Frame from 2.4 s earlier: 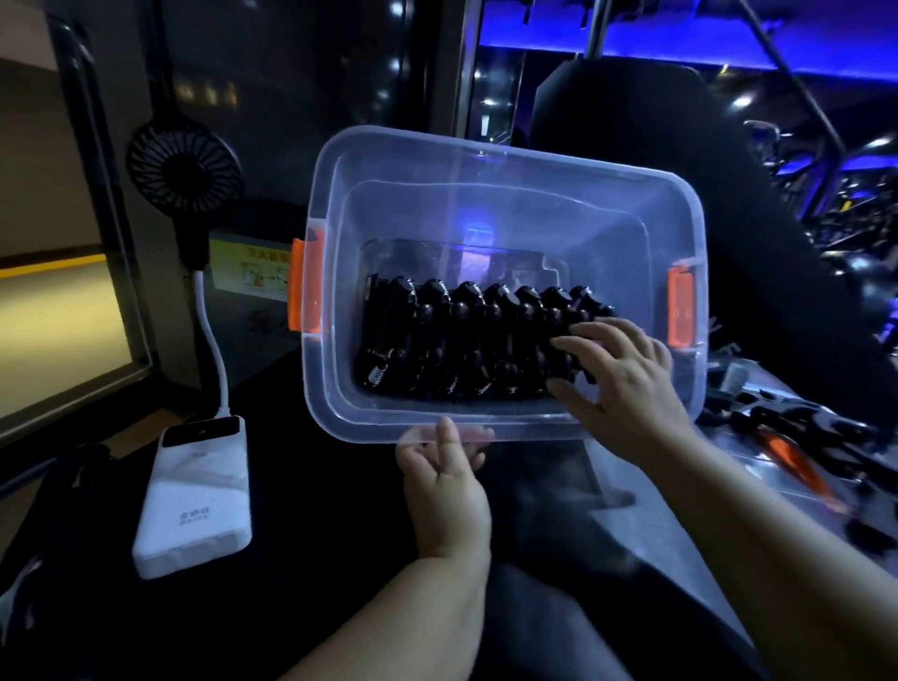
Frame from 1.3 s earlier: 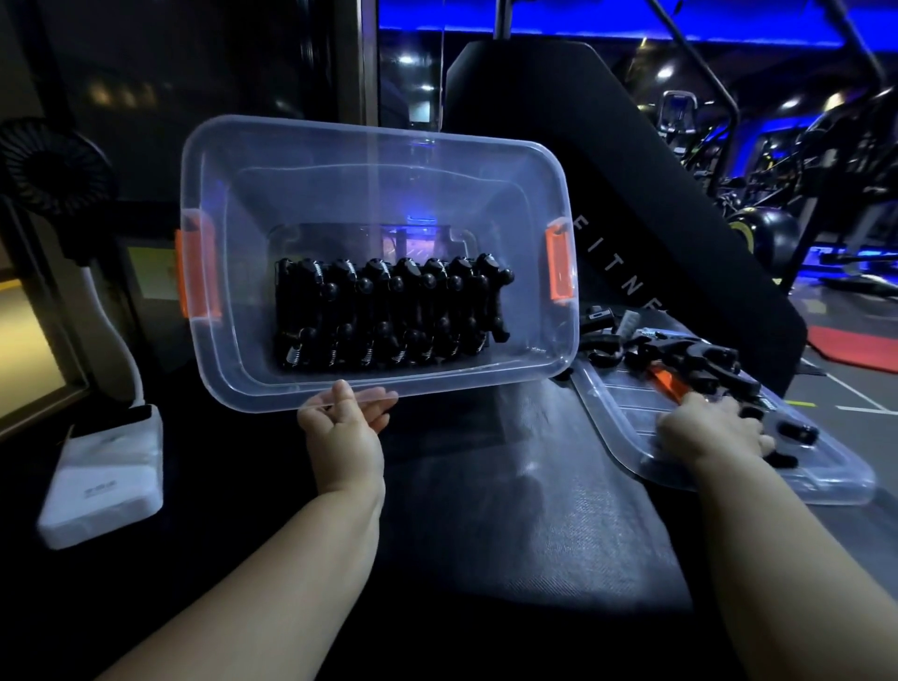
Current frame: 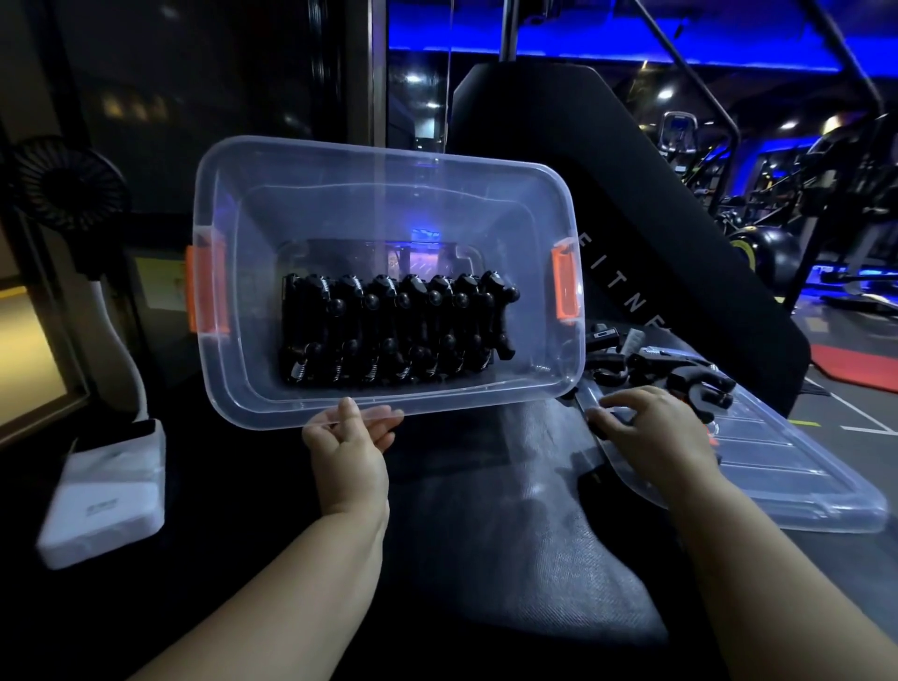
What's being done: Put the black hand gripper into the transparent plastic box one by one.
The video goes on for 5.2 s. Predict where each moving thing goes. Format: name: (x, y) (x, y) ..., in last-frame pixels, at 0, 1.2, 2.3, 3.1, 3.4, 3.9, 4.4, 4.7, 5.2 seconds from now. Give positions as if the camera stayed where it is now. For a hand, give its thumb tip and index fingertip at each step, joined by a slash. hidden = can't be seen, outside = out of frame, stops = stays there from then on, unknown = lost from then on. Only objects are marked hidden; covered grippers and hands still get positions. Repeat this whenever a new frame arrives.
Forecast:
black hand gripper: (617, 418) (626, 415) (562, 398) (456, 254) (435, 261) (429, 268) stops
right hand: (588, 408)/(600, 406) (612, 407)/(658, 370) (575, 388)/(583, 374) (464, 261)/(458, 239) (440, 260)/(434, 244) (430, 266)/(434, 258) (423, 272)/(430, 257) (424, 264)/(425, 260) (417, 274)/(431, 246)

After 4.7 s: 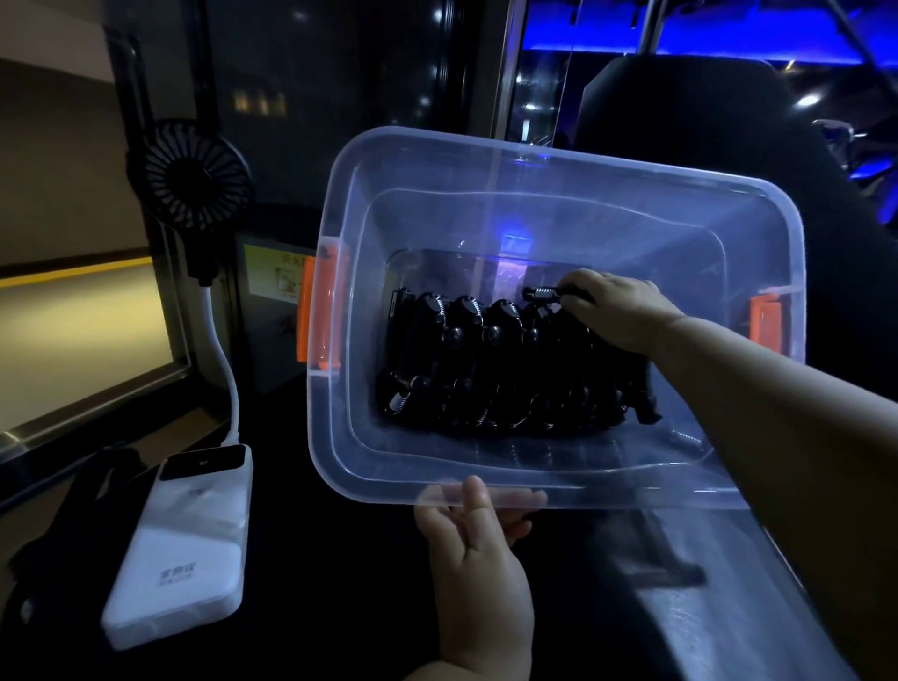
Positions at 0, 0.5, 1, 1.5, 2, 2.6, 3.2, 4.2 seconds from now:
black hand gripper: (564, 299) (563, 298) (592, 301) stops
black hand gripper: outside outside outside outside outside (888, 474) (851, 454) outside
left hand: (464, 475)/(479, 478) (464, 475)/(480, 477) (466, 468)/(479, 471) (469, 469)/(475, 480) (469, 466)/(472, 469) (471, 465)/(474, 465) (470, 461)/(472, 456) (473, 469)/(473, 466)
right hand: (563, 294)/(560, 287) (554, 306)/(569, 271) (640, 321)/(652, 285) (822, 436)/(795, 431) (784, 498)/(774, 488) (811, 460)/(809, 437) (789, 451)/(781, 441) outside

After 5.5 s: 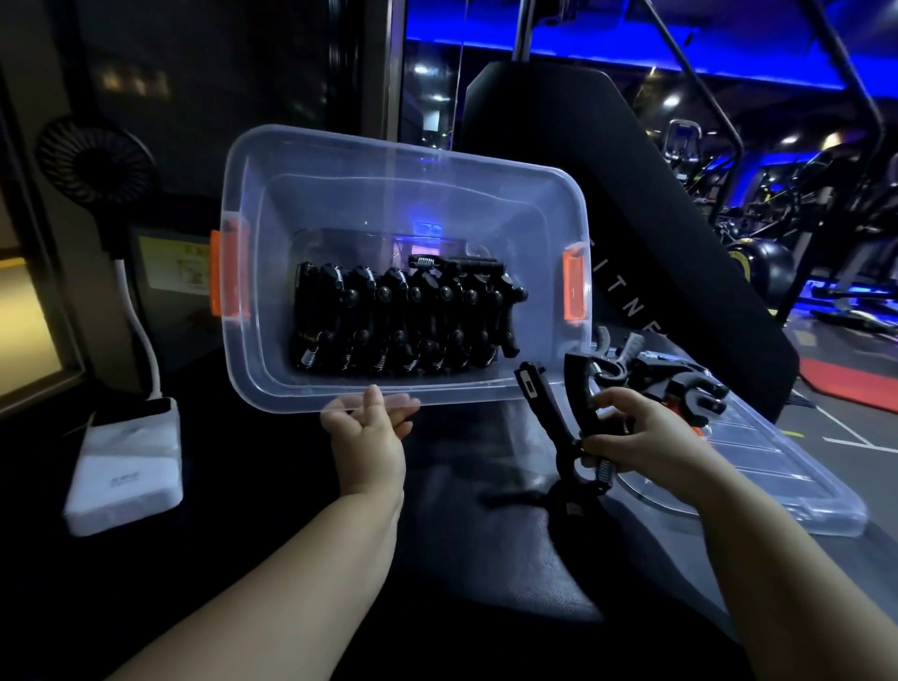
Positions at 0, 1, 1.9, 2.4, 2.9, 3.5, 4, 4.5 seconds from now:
black hand gripper: (577, 421) (405, 258) (351, 260) stops
right hand: (581, 448)/(581, 413) (423, 273)/(419, 246) (357, 263)/(355, 245) (356, 264)/(352, 243) (366, 261)/(373, 230) (454, 322)/(455, 296) (632, 366)/(639, 354) (670, 416)/(678, 413)

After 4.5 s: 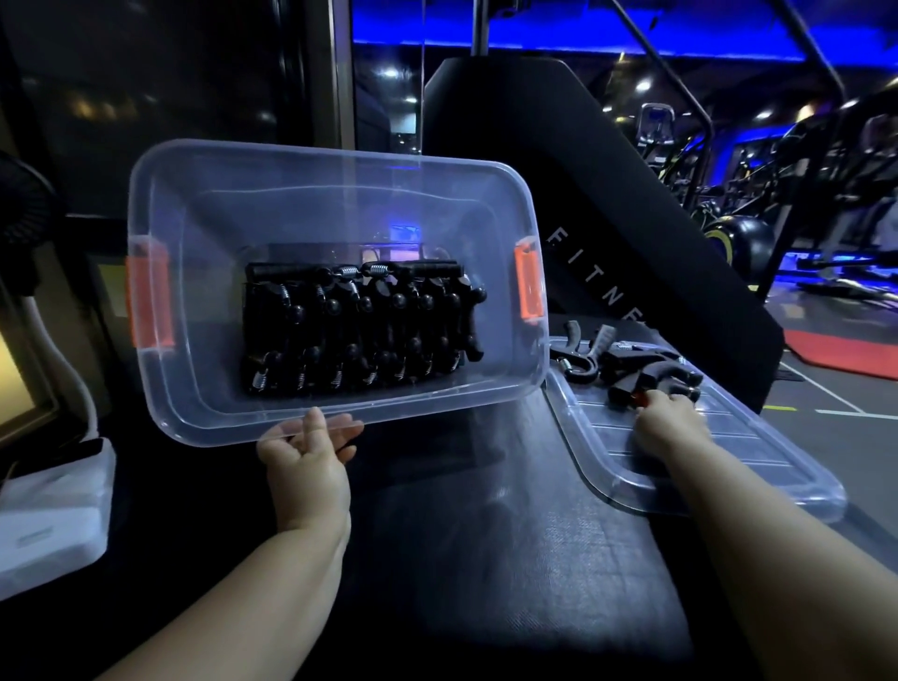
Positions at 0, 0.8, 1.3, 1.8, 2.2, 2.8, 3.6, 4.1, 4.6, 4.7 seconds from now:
black hand gripper: (638, 365) (638, 365) (638, 365) (625, 378) (620, 404) (622, 411) (617, 406) (614, 403) (619, 370) (613, 352)
black hand gripper: (657, 383) (640, 407) (633, 410) (619, 430) stops
right hand: (642, 409)/(652, 404) (662, 447)/(632, 440) (631, 400)/(644, 432) (618, 396)/(642, 403) (611, 420)/(635, 403) (643, 423)/(648, 393) (636, 454)/(635, 397) (629, 425)/(635, 386) (643, 356)/(635, 369) (636, 341)/(632, 346)

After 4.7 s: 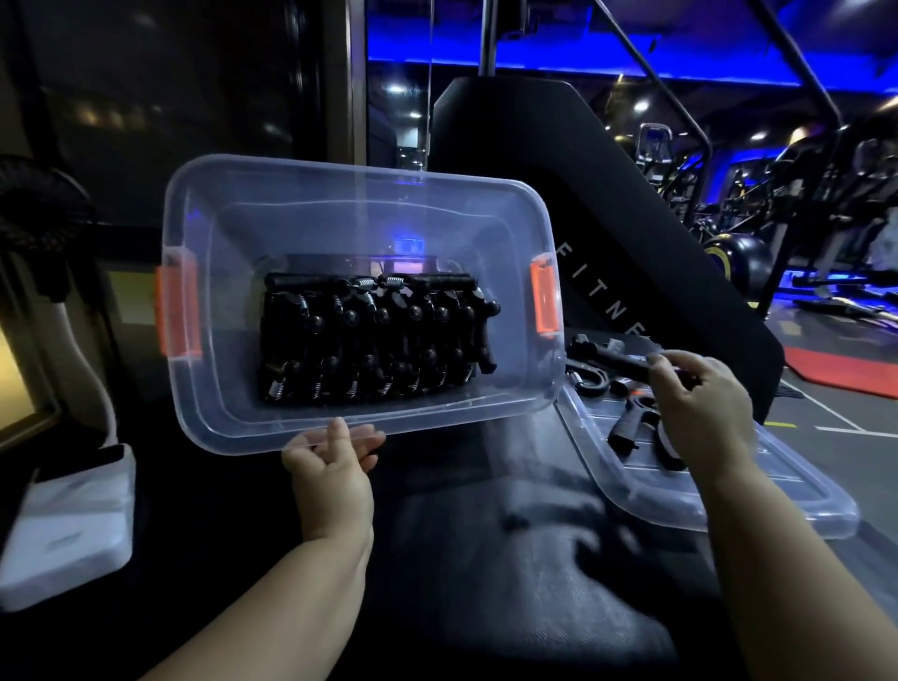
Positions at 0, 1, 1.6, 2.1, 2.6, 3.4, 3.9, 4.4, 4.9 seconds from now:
black hand gripper: (629, 365) (437, 377) (406, 340) (329, 255) (320, 265) stops
left hand: (327, 419)/(330, 426) (327, 415)/(329, 424) (328, 419)/(326, 425) (333, 417)/(333, 426) (332, 415)/(333, 423) (332, 399)/(329, 420) (328, 413)/(327, 421) stops
right hand: (652, 355)/(646, 359) (433, 356)/(461, 377) (407, 339)/(409, 346) (332, 255)/(340, 267) (325, 271)/(327, 263) (336, 265)/(353, 239) (453, 325)/(466, 310) (620, 412)/(623, 406) (614, 413)/(645, 410)

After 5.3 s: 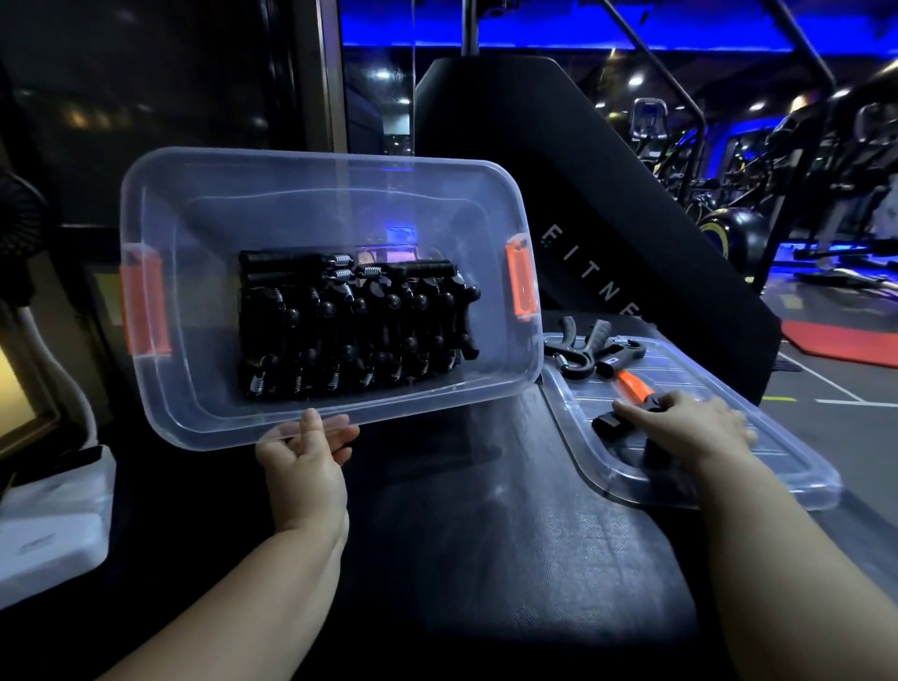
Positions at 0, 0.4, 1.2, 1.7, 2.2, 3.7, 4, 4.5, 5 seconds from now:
black hand gripper: (631, 428) (630, 427) (626, 426) (626, 420) (572, 423) (479, 452) (468, 432) (461, 409) (465, 405)
right hand: (613, 402)/(652, 409) (619, 394)/(650, 433) (626, 404)/(649, 429) (660, 401)/(659, 421) (604, 402)/(602, 416) (498, 424)/(498, 419) (462, 397)/(477, 396) (444, 395)/(447, 330) (434, 385)/(453, 343)

